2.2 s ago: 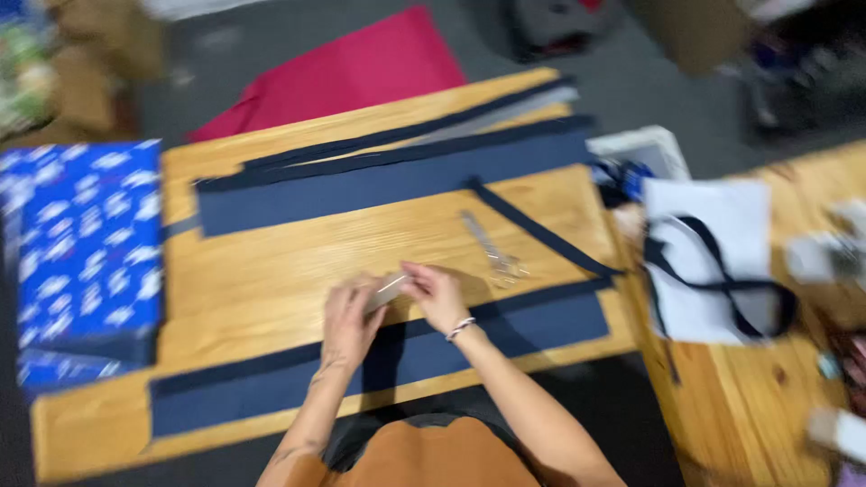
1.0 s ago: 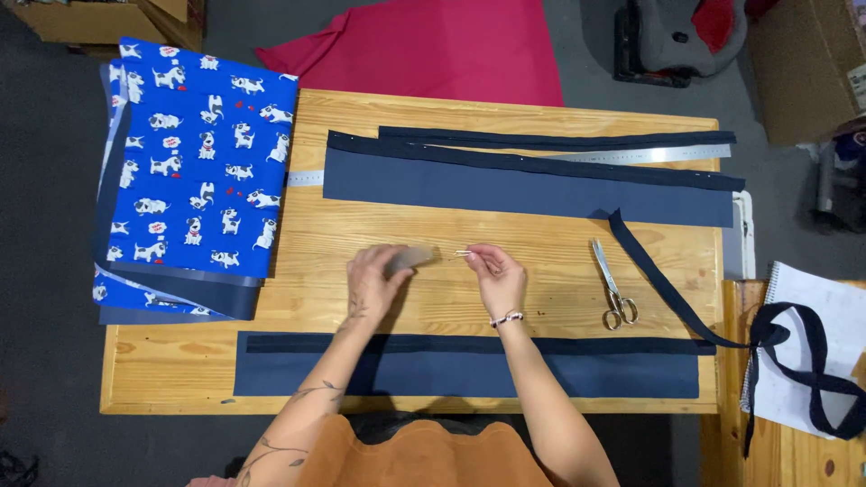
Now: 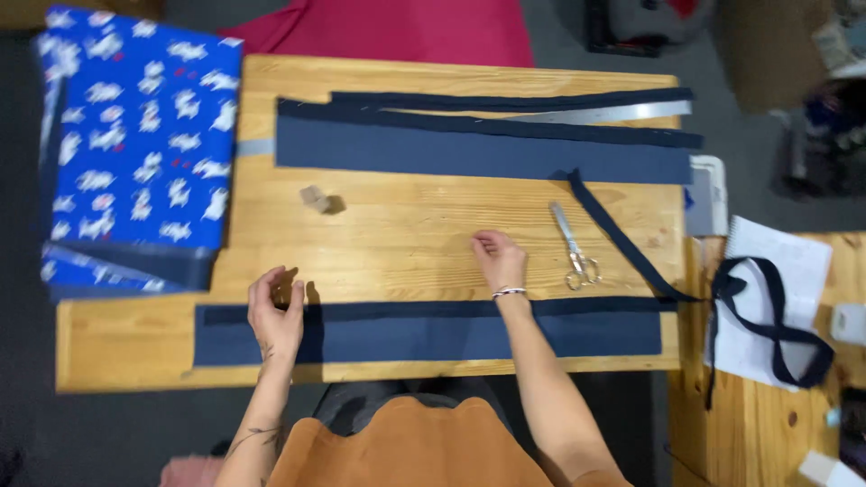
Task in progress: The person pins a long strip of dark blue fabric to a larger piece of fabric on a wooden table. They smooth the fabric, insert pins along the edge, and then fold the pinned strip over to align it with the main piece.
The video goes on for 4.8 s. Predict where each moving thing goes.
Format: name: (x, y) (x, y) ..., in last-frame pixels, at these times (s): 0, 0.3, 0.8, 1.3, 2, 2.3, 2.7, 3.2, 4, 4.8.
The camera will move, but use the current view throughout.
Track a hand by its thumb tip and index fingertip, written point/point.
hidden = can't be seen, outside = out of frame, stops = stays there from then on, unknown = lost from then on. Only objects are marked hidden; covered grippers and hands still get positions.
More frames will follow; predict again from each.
long dark navy tape strip: (437, 310) (437, 310) (420, 304) (441, 310) (440, 306) (437, 307) (438, 307) (437, 307) (437, 304) (448, 306)
metal sewing pin: hidden hidden hidden (292, 288) (239, 310) (236, 310) (243, 309) stops
left hand: (300, 282)/(282, 268) (240, 330)/(223, 319) (258, 330)/(215, 314) (261, 330)/(217, 314) (268, 332)/(223, 311) (258, 330)/(218, 311) (250, 331)/(211, 311) (206, 325)/(172, 308) (202, 311)/(188, 300) (220, 309)/(225, 301)
right hand: (474, 241)/(475, 237) (484, 239)/(490, 237) (478, 233)/(484, 223) (297, 289)/(292, 288) (243, 311)/(243, 305) (243, 311)/(242, 306) (249, 307)/(249, 304) stops

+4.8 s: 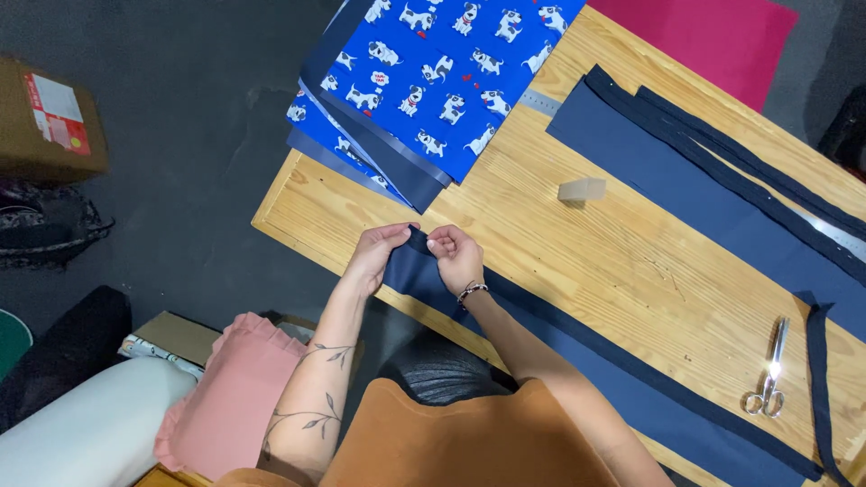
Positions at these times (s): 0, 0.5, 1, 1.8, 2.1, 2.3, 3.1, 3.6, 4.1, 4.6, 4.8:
long dark blue fabric panel: (568, 368) (580, 371) (589, 367) (582, 369) (578, 365) (583, 366) stops
metal sewing pin: hidden hidden hidden (595, 293) (545, 277) (487, 268) (501, 277) stops
left hand: (412, 232)/(414, 225) (394, 223)/(387, 211) (440, 252)/(406, 217) (462, 272)/(414, 219) (462, 270)/(414, 217) (463, 269)/(414, 215) (477, 267)/(415, 214) (478, 265)/(416, 214) (454, 249)/(410, 214) (454, 249)/(411, 214) unknown
right hand: (430, 244)/(430, 239) (450, 258)/(460, 255) (613, 284)/(630, 287) (599, 288)/(604, 294) (543, 278)/(548, 277) (487, 272)/(487, 268) (502, 281)/(502, 280) stops

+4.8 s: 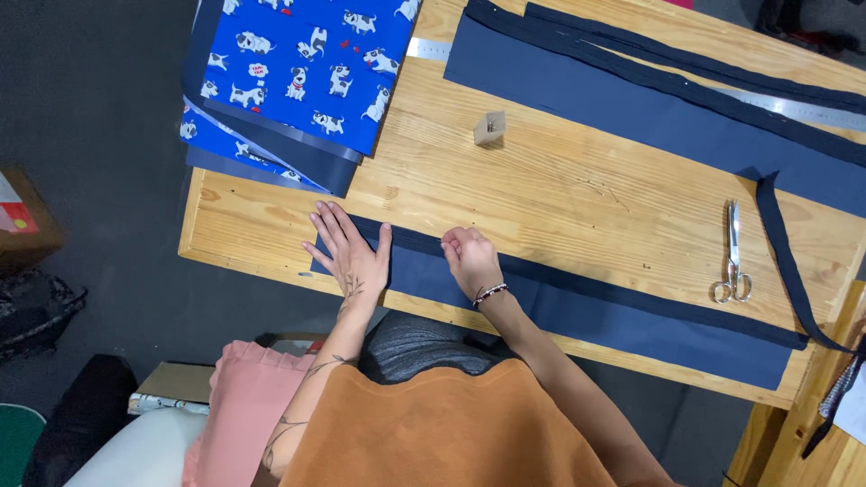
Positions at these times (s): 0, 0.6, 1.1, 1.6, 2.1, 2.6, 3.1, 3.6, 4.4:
folded blue dog-print fabric: (299, 53) (300, 53) (329, 94) stops
right hand: (443, 245)/(444, 244) (439, 242)/(439, 245) (439, 244)/(440, 245) (439, 246)/(441, 244) (552, 221)/(560, 217) (612, 219)/(621, 221) (531, 275)/(516, 265) (543, 283)/(525, 270) (548, 265)/(546, 260)

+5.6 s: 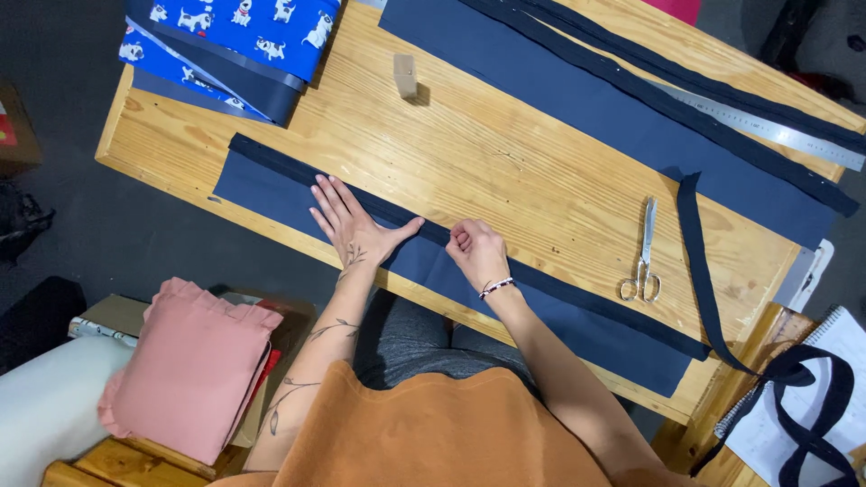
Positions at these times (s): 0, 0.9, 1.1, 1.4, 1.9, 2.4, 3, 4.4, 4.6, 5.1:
long dark blue fabric panel: (436, 269) (436, 267) (435, 268) (435, 266) (437, 267) (438, 266) (435, 266) (446, 273) (442, 269) (411, 264)
long dark navy tape strip: (456, 241) (454, 239) (452, 239) (451, 238) (451, 238) (453, 240) (447, 240) (464, 246) (459, 245) (429, 236)
metal sewing pin: (449, 235) (442, 234) (434, 233) (425, 234) (417, 236) (419, 244) (393, 230) (466, 254) stops
left hand: (424, 224)/(332, 175) (429, 231)/(423, 226) (432, 240)/(427, 228) (429, 241)/(428, 227) (430, 241)/(426, 226) (430, 243)/(425, 227) (429, 245)/(427, 229) (445, 274)/(427, 223) (440, 274)/(418, 225) (421, 266)/(414, 230)
right hand: (454, 241)/(454, 236) (453, 239)/(453, 235) (453, 236)/(453, 233) (453, 235)/(452, 233) (451, 234)/(450, 232) (448, 232)/(448, 229) (443, 232)/(443, 230) (518, 211)/(526, 206) (511, 179)/(529, 177) (534, 205)/(540, 204)

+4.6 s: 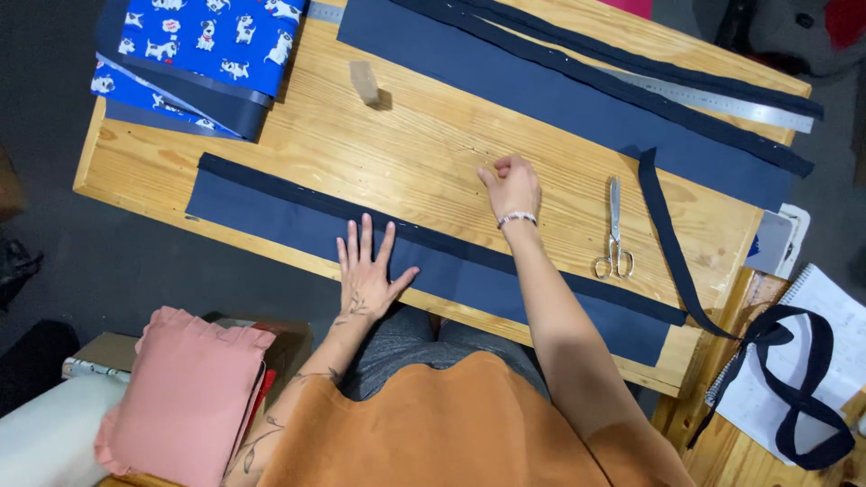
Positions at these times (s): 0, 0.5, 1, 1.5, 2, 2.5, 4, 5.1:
long dark blue fabric panel: (419, 265) (389, 263) (387, 258) (385, 256) (389, 259) (390, 261) (384, 258) (378, 254)
long dark navy tape strip: (434, 239) (404, 234) (404, 231) (399, 228) (402, 232) (404, 232) (399, 231) (395, 228)
metal sewing pin: hidden hidden (491, 240) (470, 251) (492, 253) (495, 252) (484, 250) (481, 246)
left hand: (419, 270)/(393, 224) (399, 264)/(388, 229) (416, 270)/(415, 239) (446, 278)/(442, 245) (426, 241)/(372, 214) (433, 244)/(370, 212) (461, 282)/(473, 257) (463, 248)/(469, 235)
right hand: (479, 172)/(497, 169) (504, 196)/(510, 194) (494, 242)/(489, 239) (469, 257)/(469, 253) (488, 262)/(489, 255) (490, 262)/(492, 257) (486, 258)/(485, 254) (479, 257)/(487, 244)

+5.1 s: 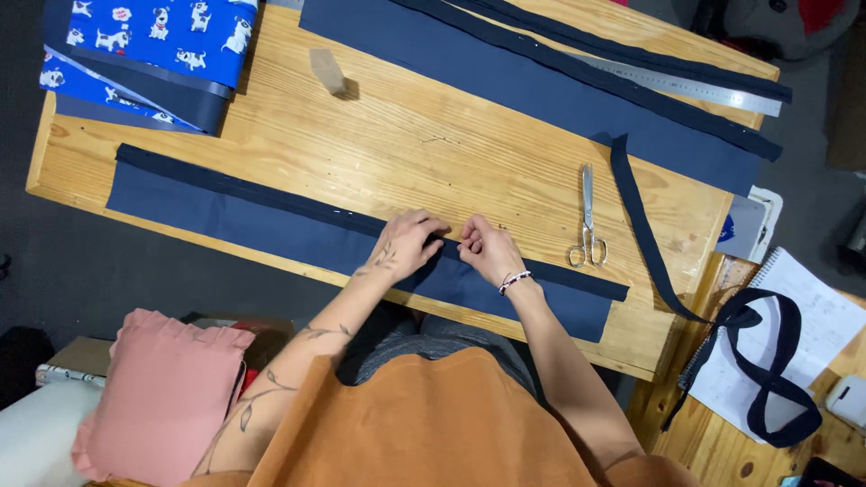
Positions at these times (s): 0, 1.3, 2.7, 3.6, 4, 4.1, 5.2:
long dark blue fabric panel: (355, 252) (355, 253) (353, 256) (294, 245) (286, 246) (288, 241) (302, 240)
long dark navy tape strip: (371, 225) (377, 234) (376, 234) (306, 215) (301, 212) (303, 210) (319, 213)
metal sewing pin: (456, 241) (460, 253) (456, 254) (397, 232) stops
left hand: (440, 243)/(446, 230) (449, 258)/(452, 255) (444, 256)/(453, 253) (258, 210)/(204, 185) (317, 220)/(304, 199) (410, 258)/(416, 238) (440, 284)/(444, 245)
right hand: (457, 252)/(464, 238) (460, 263)/(463, 248) (462, 258)/(476, 252) (443, 146)/(439, 132) (487, 169)/(489, 163) (511, 198)/(513, 193) (502, 287)/(504, 287)

